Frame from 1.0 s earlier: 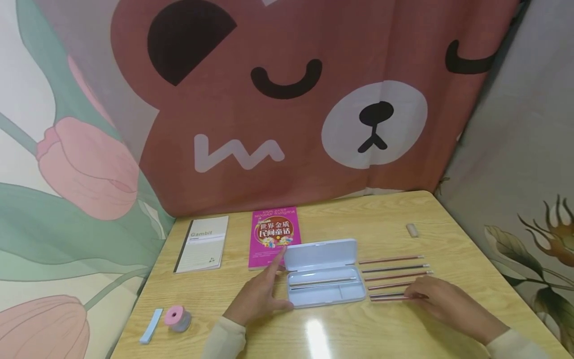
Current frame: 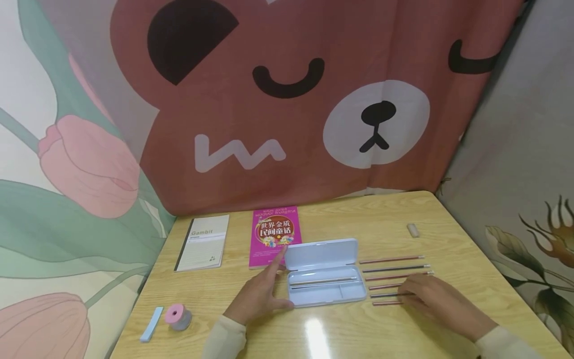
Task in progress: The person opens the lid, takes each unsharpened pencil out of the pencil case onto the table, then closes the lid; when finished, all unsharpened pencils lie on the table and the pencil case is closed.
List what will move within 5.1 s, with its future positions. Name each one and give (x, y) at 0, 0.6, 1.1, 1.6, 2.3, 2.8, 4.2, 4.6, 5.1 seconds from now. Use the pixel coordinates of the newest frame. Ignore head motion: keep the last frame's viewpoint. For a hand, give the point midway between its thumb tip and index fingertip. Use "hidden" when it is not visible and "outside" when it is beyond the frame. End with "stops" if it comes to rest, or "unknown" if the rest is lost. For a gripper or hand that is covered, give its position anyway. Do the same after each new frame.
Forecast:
pale yellow pencil: (324, 282) (324, 282) (324, 282) (325, 285) (326, 284) (345, 281) (413, 309) stops
right hand: (401, 300) (336, 282) (324, 285) (327, 288) (328, 288) (347, 285) (412, 314) (394, 299) (339, 282)

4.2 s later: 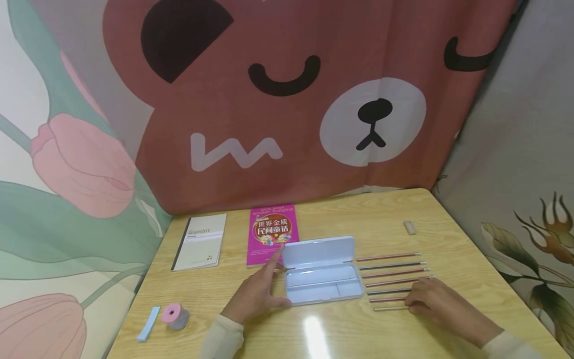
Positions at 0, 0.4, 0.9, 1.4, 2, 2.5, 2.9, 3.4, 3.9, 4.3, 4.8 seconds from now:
dark blue pencil: hidden hidden hidden hidden (321, 283) (322, 280) (335, 277) (384, 293) (411, 315) stops
right hand: (409, 311) (390, 296) (337, 280) (320, 287) (317, 287) (318, 284) (330, 282) (378, 300) (405, 320) stops

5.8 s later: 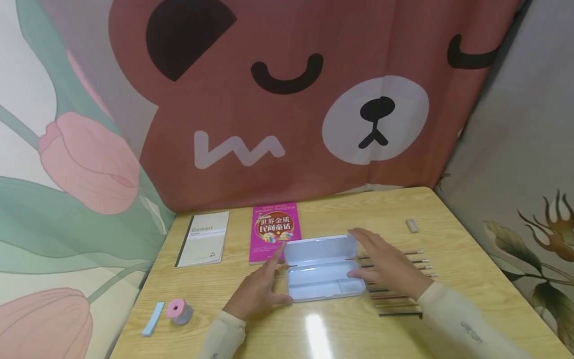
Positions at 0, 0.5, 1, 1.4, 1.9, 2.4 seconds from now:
left hand: (291, 271) (295, 268) (300, 275) (306, 273) (307, 285) (306, 287)
right hand: (352, 253) (343, 261) (347, 267) (348, 279) (343, 291) (343, 292)

